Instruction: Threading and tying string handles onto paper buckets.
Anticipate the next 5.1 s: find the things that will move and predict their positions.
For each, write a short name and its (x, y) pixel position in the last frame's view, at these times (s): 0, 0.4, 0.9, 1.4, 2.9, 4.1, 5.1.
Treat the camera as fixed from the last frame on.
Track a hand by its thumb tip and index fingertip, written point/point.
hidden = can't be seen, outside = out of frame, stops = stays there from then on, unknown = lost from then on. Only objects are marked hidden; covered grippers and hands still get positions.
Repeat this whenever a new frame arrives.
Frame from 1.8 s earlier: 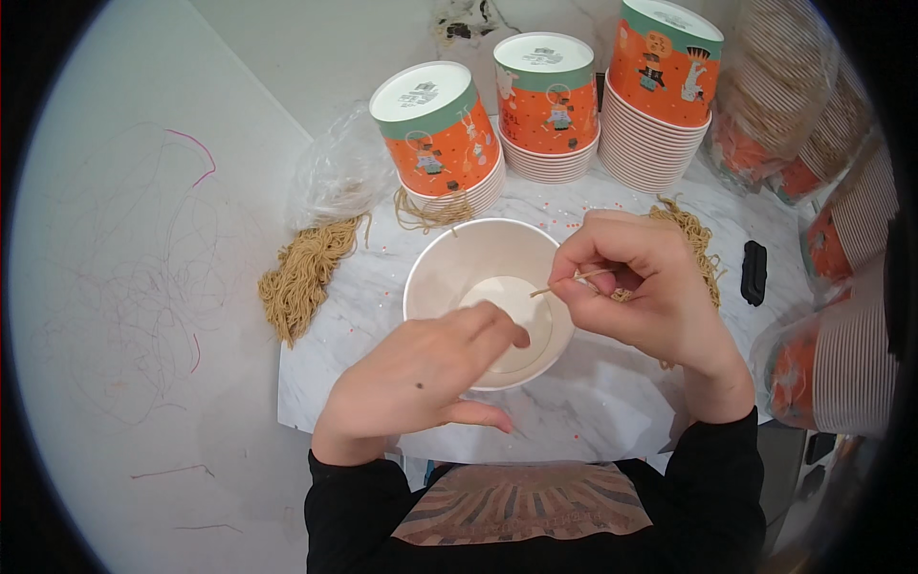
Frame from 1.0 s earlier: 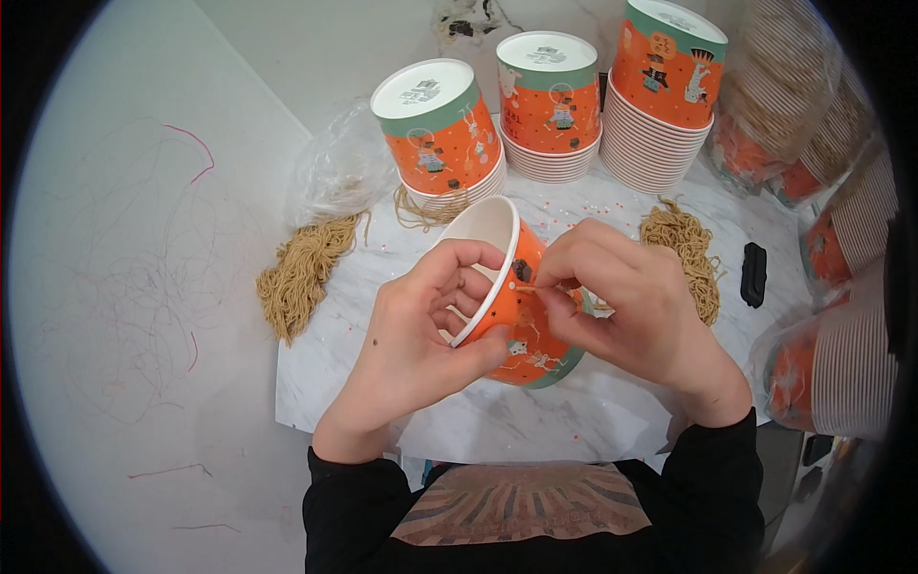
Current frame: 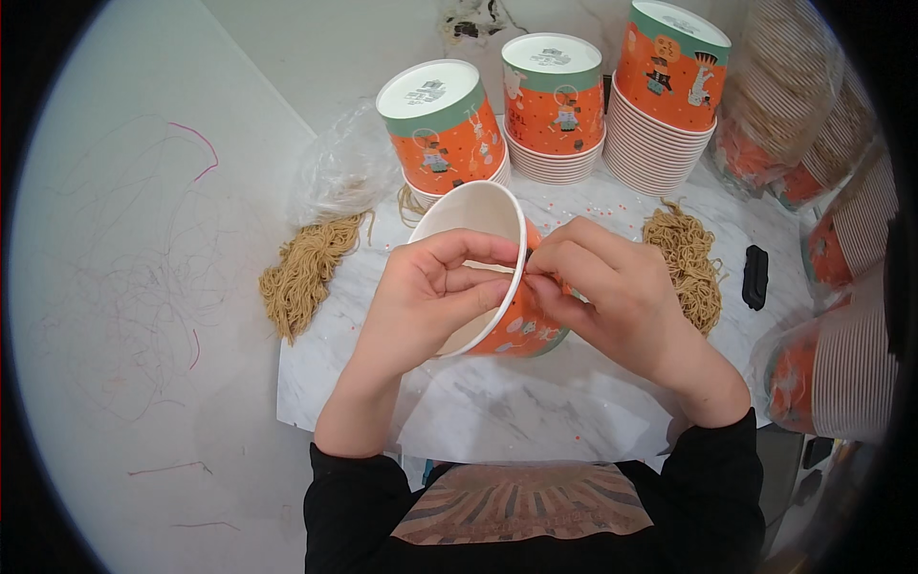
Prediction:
orange and green paper bucket: (491, 273) (492, 294) (515, 317) (551, 385) (547, 382) stops
tan string handle: (525, 273) (514, 281) (538, 270) (532, 290) (497, 292) (496, 293) (505, 289)
left hand: (504, 285)/(511, 248) (503, 288)/(510, 269) (503, 282)/(498, 282) (512, 314)/(508, 307) (472, 298)/(470, 267) (464, 290)/(466, 277) (495, 299)/(502, 279)
right hand: (540, 286)/(545, 272) (533, 295)/(534, 277) (564, 275)/(562, 259) (556, 297)/(546, 289) (528, 305)/(529, 294) (538, 271)/(539, 262) (523, 292)/(520, 279)

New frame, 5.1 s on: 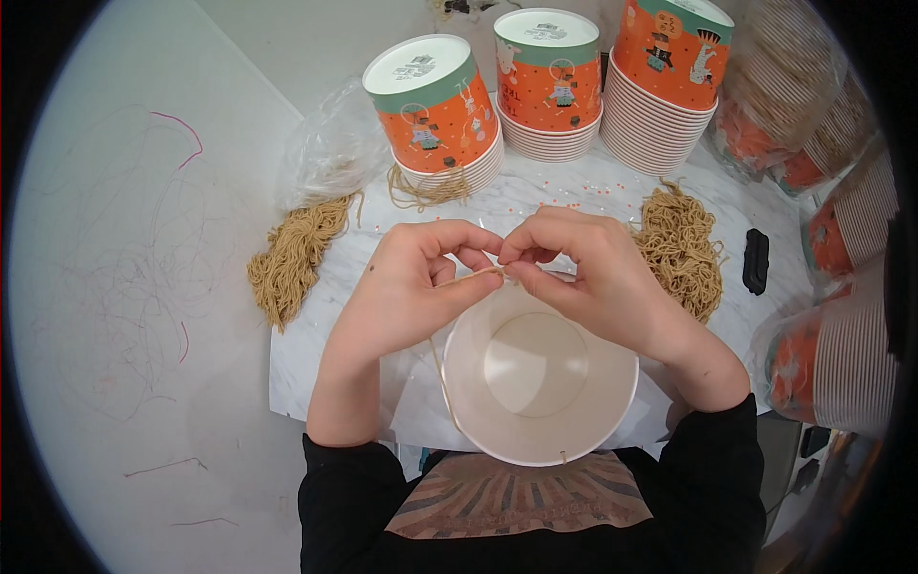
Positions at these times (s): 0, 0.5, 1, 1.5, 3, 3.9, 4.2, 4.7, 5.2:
orange and green paper bucket: (539, 367) (540, 365) (539, 365) (544, 363) (534, 367) (542, 339) (542, 341) stops
tan string handle: (501, 270) (506, 269) (511, 266) (513, 265) (510, 269) (527, 242) (527, 238) stops
left hand: (490, 280)/(497, 259) (502, 268)/(510, 244) (503, 278)/(506, 261) (505, 278)/(505, 264) (498, 270)/(499, 257) (508, 236)/(502, 222) stops
right hand: (520, 273)/(517, 259) (521, 275)/(519, 251) (524, 272)/(524, 251) (532, 271)/(537, 251) (525, 280)/(529, 270) (540, 239)/(547, 226) (539, 236)/(541, 231) (536, 230)/(541, 225) (536, 242)/(538, 227)

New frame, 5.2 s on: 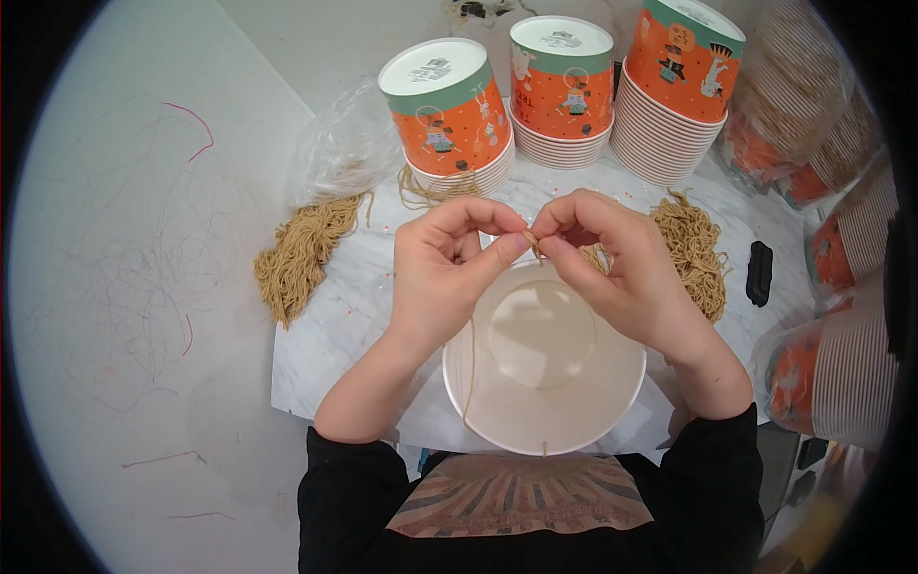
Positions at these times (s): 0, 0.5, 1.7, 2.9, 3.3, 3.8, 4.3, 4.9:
orange and green paper bucket: (544, 350) (543, 352) (536, 353) (535, 368) (543, 364) stops
tan string handle: (532, 240) (532, 240) (522, 251) (515, 271) (518, 262) (519, 238) (515, 243) (493, 236)
left hand: (521, 240)/(513, 227) (520, 241)/(511, 232) (519, 257)/(511, 257) (505, 263)/(495, 258) (516, 260)/(505, 252) (507, 240)/(503, 240) (504, 234)/(497, 213) (451, 227)/(449, 216)
right hand: (547, 248)/(549, 233) (541, 239)/(540, 238) (534, 258)/(538, 246) (548, 296)/(543, 286) (553, 286)/(555, 276) (523, 242)/(532, 250) (525, 251)/(528, 255) (537, 250)/(534, 255)

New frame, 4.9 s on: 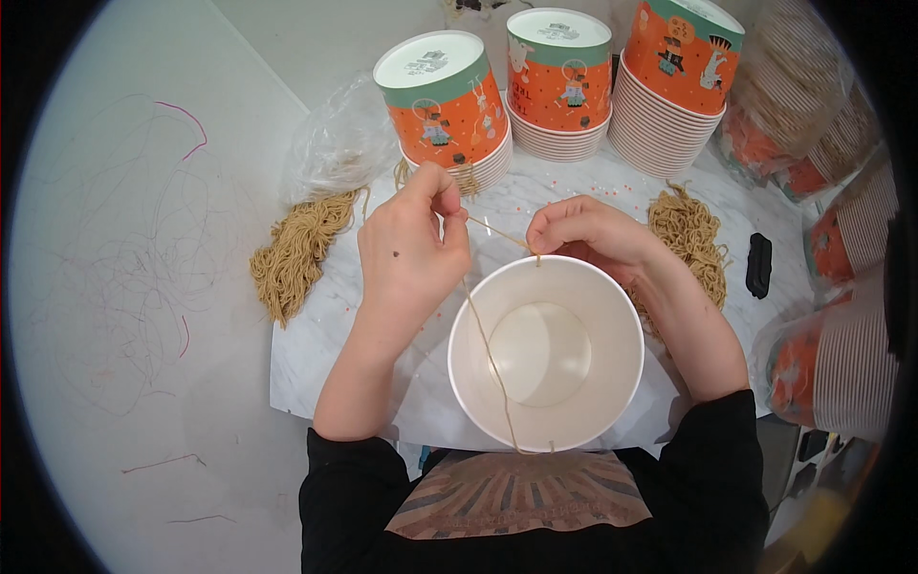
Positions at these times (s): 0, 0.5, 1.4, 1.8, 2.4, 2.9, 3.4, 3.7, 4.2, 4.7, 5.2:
orange and green paper bucket: (545, 354) (539, 365) (536, 365) (534, 350) (515, 251) (384, 98) (401, 51) (427, 84) (439, 103) (437, 104) (443, 98)
tan string handle: (492, 230) (486, 241) (478, 251) (452, 308) (453, 284) (453, 262) hidden hidden hidden hidden hidden
left hand: (450, 221)/(447, 210) (453, 229)/(453, 221) (439, 235)/(440, 226) (492, 475)/(547, 428) (349, 180)/(408, 139) (293, 137)/(344, 111) (382, 148)/(379, 130) (407, 154)/(398, 137) (409, 158)/(395, 140) (412, 165)/(392, 145) (384, 180)/(378, 172)
right hand: (537, 243)/(534, 248) (523, 257)/(515, 266) (522, 260)/(514, 270) (539, 196)/(528, 220) (608, 178)/(600, 82) (412, 175)/outside (366, 53)/outside (386, 71)/(463, 9) (408, 98)/(476, 37) (409, 102)/(475, 38) (546, 56)/(562, 17)

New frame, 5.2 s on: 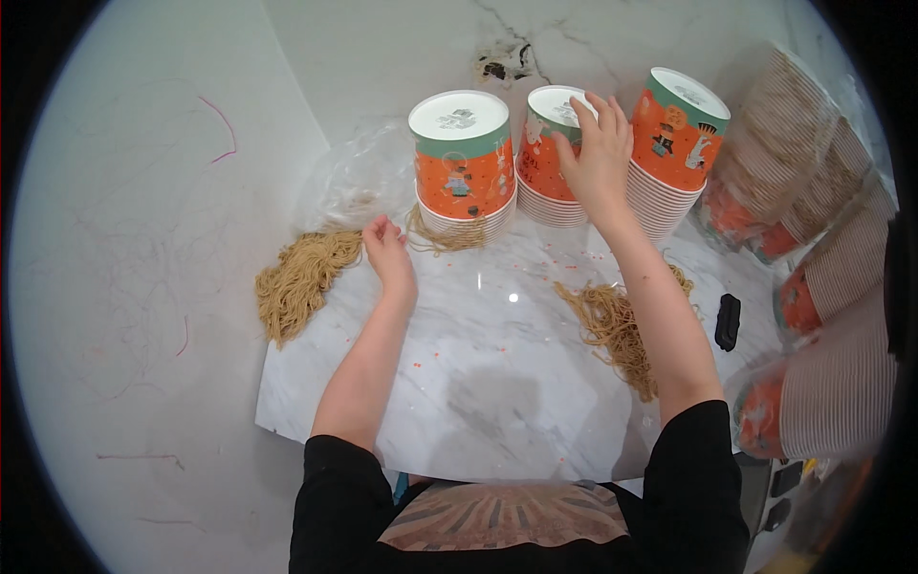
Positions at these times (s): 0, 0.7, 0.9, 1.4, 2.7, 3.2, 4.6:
orange and green paper bucket: (556, 143) (573, 105) (597, 56) (507, 290) (502, 284) (502, 284) (490, 284)
tan string handle: hidden hidden hidden hidden (484, 359) (516, 321) (496, 305)
left hand: (392, 224)/(386, 216) (411, 221)/(401, 211) (413, 229)/(403, 214) (443, 330)/(440, 287) (451, 371)/(440, 310) (482, 356)/(481, 351) (458, 341)/(451, 326)
right hand: (557, 132)/(576, 98) (581, 92)/(596, 81) (616, 72)/(636, 60) (563, 331)/(583, 310) (508, 358)/(513, 353) (557, 309)/(560, 300) (520, 310)/(516, 302)

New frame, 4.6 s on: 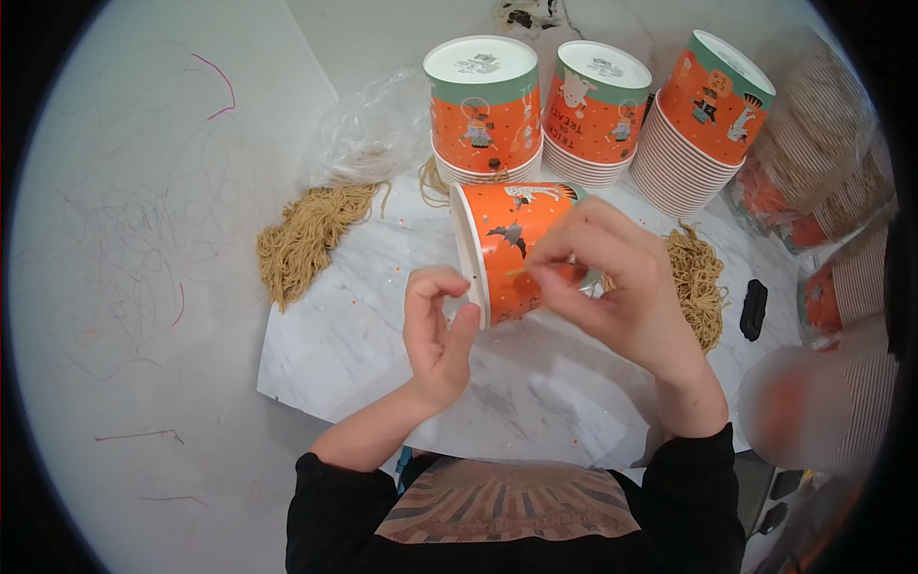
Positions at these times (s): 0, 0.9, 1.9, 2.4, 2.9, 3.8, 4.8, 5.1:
orange and green paper bucket: (514, 247) (510, 249) (491, 261) (489, 265) (505, 326) (564, 382) (570, 374) (567, 366)
tan string handle: (519, 271) (505, 269) (496, 291) (494, 290) (508, 284) (535, 300) (519, 263) (507, 271)
left hand: (473, 309)/(466, 291) (515, 340)/(475, 262) (476, 304)/(485, 266) (469, 303)/(483, 288) (453, 309)/(453, 300) (545, 311)/(575, 227) (510, 279)/(522, 256) (490, 275)/(481, 269)
right hand: (546, 278)/(543, 269) (526, 278)/(531, 263) (522, 297)/(515, 284) (524, 295)/(519, 280) (540, 274)/(530, 263) (556, 302)/(548, 296) (542, 276)/(543, 274) (543, 258)/(542, 252)

